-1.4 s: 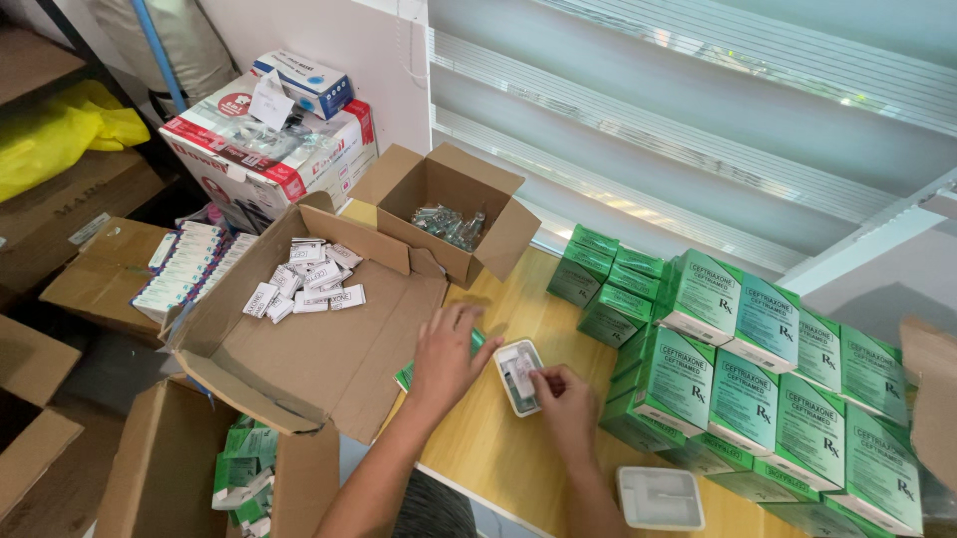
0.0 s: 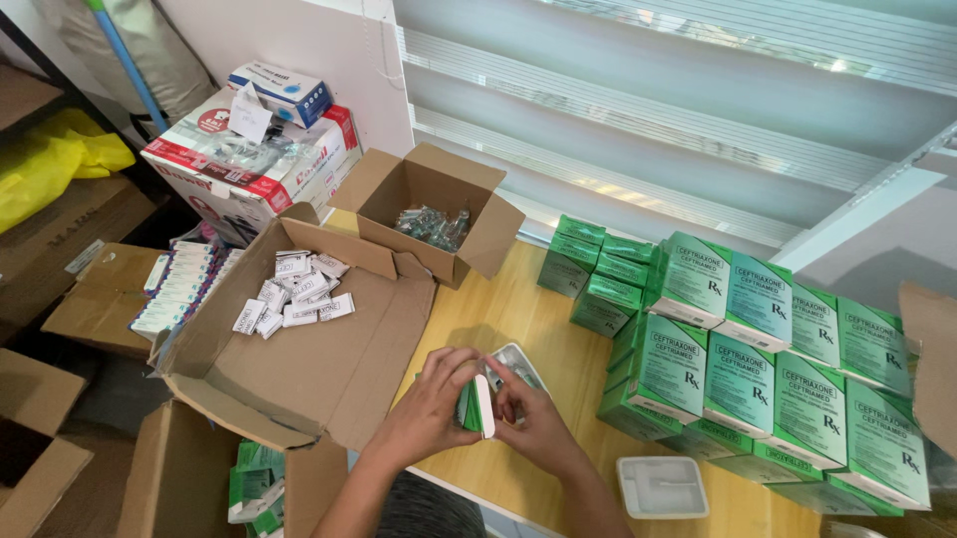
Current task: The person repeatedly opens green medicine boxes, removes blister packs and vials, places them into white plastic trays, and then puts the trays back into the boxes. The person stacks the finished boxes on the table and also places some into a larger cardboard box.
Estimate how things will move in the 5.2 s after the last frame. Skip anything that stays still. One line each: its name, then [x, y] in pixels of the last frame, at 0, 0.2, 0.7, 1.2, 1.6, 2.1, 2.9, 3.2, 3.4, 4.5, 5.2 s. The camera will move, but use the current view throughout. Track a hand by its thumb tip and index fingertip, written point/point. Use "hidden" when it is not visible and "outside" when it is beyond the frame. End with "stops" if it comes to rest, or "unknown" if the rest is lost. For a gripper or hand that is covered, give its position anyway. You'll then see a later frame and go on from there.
green medicine box: [476, 407] [474, 411] [457, 392] [477, 401] [480, 380] [485, 381] [492, 394] [495, 393] [489, 380] [474, 381] [473, 380]
white plastic tray with vials: [517, 369] [517, 369] [519, 380] [523, 353] [506, 353] [512, 352] [515, 368] [516, 369] [507, 366] [483, 377] hidden
folded white leaflet: hidden hidden [522, 386] [515, 360] [499, 358] [505, 357] [511, 368] [512, 372] [504, 369] hidden hidden
left hand: [483, 436]/[484, 362] [481, 442]/[483, 372] [477, 430]/[459, 352] [479, 445]/[478, 360] [495, 414]/[470, 340] [506, 408]/[471, 340] [501, 423]/[490, 353] [503, 420]/[492, 351] [500, 407]/[484, 339] [492, 400]/[480, 350] [495, 388]/[477, 350]
right hand: [486, 425]/[488, 358] [488, 434]/[488, 361] [532, 372]/[546, 380] [535, 362]/[540, 375] [509, 370]/[518, 386] [510, 373]/[529, 365] [501, 379]/[521, 345] [494, 378]/[514, 351] [494, 383]/[511, 347] [486, 395]/[488, 352] [493, 384]/[484, 359]

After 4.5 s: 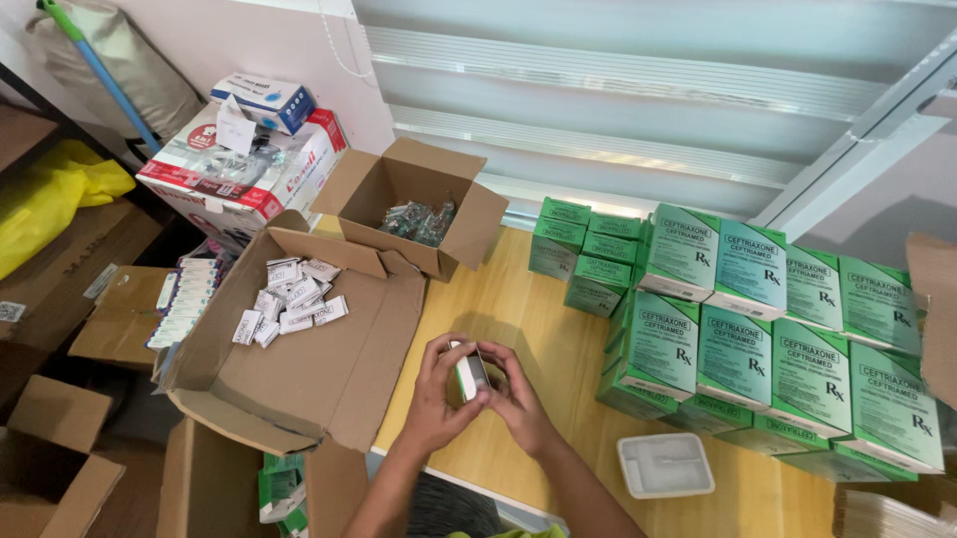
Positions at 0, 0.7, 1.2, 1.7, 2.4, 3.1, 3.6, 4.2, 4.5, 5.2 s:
green medicine box: [468, 377] [467, 377] [466, 376] [470, 376] [472, 379] [472, 378] [473, 378] [485, 329] [533, 286] [555, 271]
left hand: [487, 395]/[470, 346] [489, 382]/[467, 346] [499, 389]/[474, 351] [498, 394]/[476, 350] [470, 370]/[470, 353] [475, 376]/[479, 368] [475, 352]/[476, 336] [486, 336]/[474, 299] [528, 287]/[513, 248] [539, 297]/[526, 234]
right hand: [481, 390]/[481, 346] [489, 378]/[480, 353] [488, 378]/[479, 356] [492, 370]/[479, 360] [493, 371]/[478, 361] [491, 371]/[483, 359] [492, 370]/[484, 358] [560, 364]/[550, 364] [559, 369]/[548, 369] [531, 369]/[527, 365]

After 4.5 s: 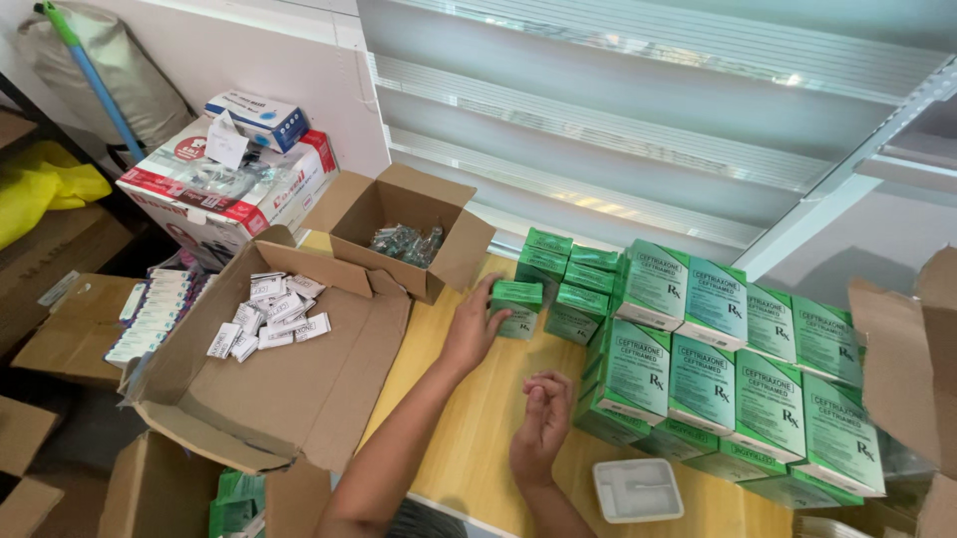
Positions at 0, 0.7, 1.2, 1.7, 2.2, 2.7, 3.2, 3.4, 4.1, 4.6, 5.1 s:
green medicine box: [516, 308] [536, 296] stops
stack of white plastic trays: [637, 490] [637, 490] [626, 489] [475, 423] [485, 420] [473, 383] [463, 382] [464, 383] [463, 392] [453, 389] [471, 402]
left hand: [510, 310]/[498, 272] [519, 320]/[511, 259] [509, 436]/[528, 384] [496, 451]/[479, 384] [504, 450]/[488, 384] [496, 468]/[450, 383] [485, 408]/[451, 350] [486, 410]/[452, 351] [491, 426]/[452, 348] [483, 423]/[444, 347] [491, 441]/[467, 370]
right hand: [537, 389]/[527, 389] [511, 388]/[508, 384] [577, 486]/[598, 491] [503, 409]/[502, 416] [515, 407]/[510, 419] [516, 407]/[511, 409] [497, 425]/[497, 426] [499, 427]/[501, 427] [503, 425]/[507, 424] [497, 421]/[500, 417] [505, 398]/[501, 401]

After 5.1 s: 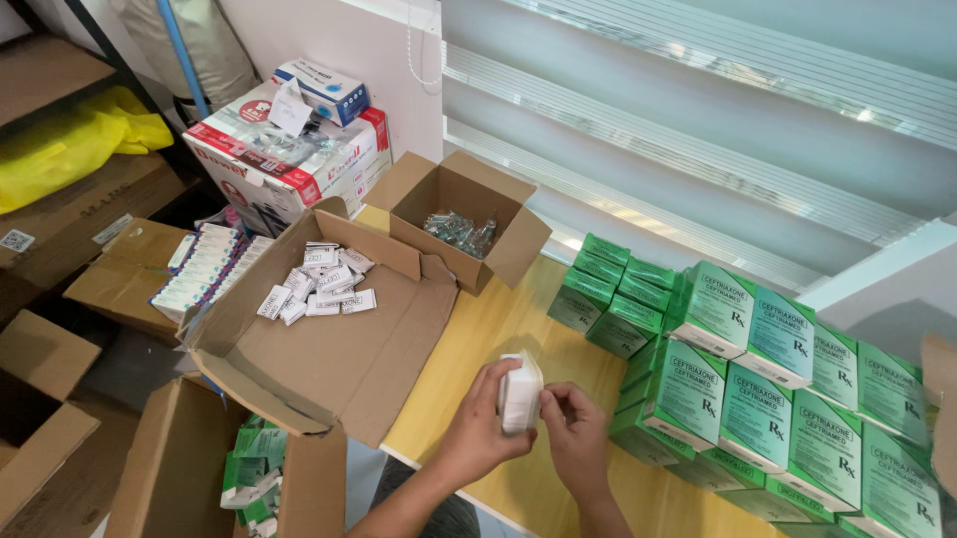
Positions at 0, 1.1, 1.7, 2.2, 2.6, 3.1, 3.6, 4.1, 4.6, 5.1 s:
stack of white plastic trays: [519, 395] [501, 390] [414, 352] [580, 470] [597, 491] hidden hidden hidden hidden [649, 497]
single white plastic tray: hidden [520, 385] [520, 363] [539, 348] stops
green medicine box: hidden hidden hidden hidden hidden hidden hidden outside outside [408, 417]
left hand: [531, 436]/[516, 362] [512, 421]/[504, 381] [437, 379]/[384, 340] [574, 468]/[564, 424] [579, 485]/[557, 432] [121, 500]/[124, 491] outside outside outside [363, 386]/[340, 353]
right hand: [546, 396]/[541, 398] [533, 391]/[528, 396] [529, 382]/[534, 383] [641, 464]/[649, 445] [619, 463]/[622, 448] [289, 494]/[280, 480] outside outside outside/[148, 493] [451, 417]/[487, 349]

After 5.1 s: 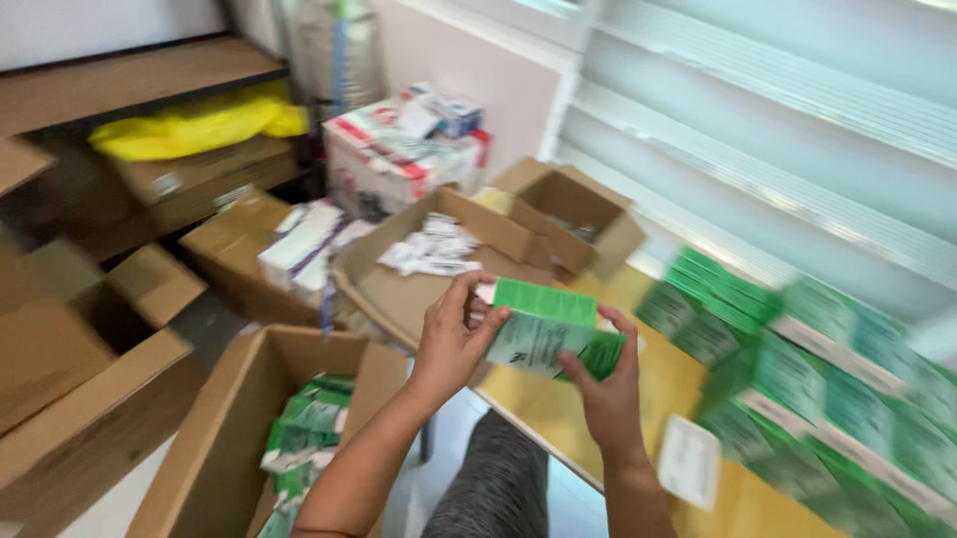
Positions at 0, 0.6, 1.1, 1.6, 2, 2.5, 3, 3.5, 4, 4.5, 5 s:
green medicine box: [546, 330] [606, 340] [612, 372] [609, 393] [600, 399] [587, 375] [558, 375] [571, 375] stops
left hand: [503, 312]/[490, 286] [608, 364]/[608, 325] [608, 371]/[614, 337] [604, 387]/[606, 334] [600, 379]/[604, 357] [568, 346]/[563, 328] [542, 344]/[529, 333] [693, 404]/[697, 366] outside outside outside
right hand: [557, 356]/[591, 313] [633, 372]/[659, 348] [651, 364]/[650, 357] [640, 365]/[639, 355] [631, 383]/[625, 369] [608, 381]/[614, 362] [604, 387]/[612, 366] [800, 425]/[810, 399] outside outside outside

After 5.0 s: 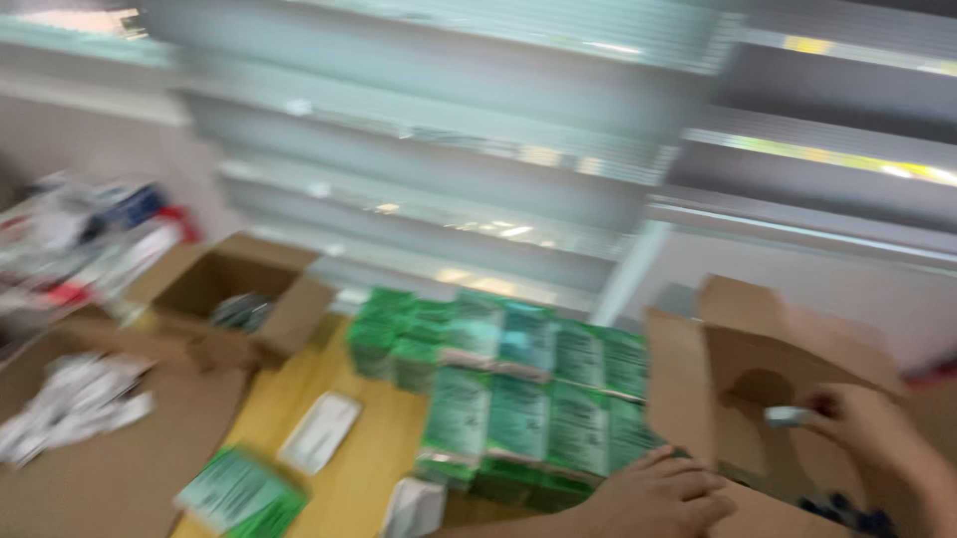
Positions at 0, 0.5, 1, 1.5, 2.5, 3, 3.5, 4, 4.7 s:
capped medicine vial: [788, 415] [458, 408] [328, 423] [312, 443] [310, 427] stops
clear glass ampoule: hidden hidden hidden hidden hidden hidden [259, 311] [274, 392] [326, 434]
left hand: [713, 533]/[715, 508] [339, 454]/[349, 425] [306, 425]/[300, 423] [304, 425]/[306, 429] [309, 412]/[310, 414] [312, 417]/[301, 423] [314, 435]/[303, 427] stops
right hand: [805, 420]/[811, 411] [486, 426]/[482, 398] [335, 405]/[342, 402] [320, 423]/[331, 419] [296, 443]/[297, 403] [261, 300]/[262, 294] [263, 294]/[265, 290] [287, 369]/[291, 364] [340, 416]/[339, 402]

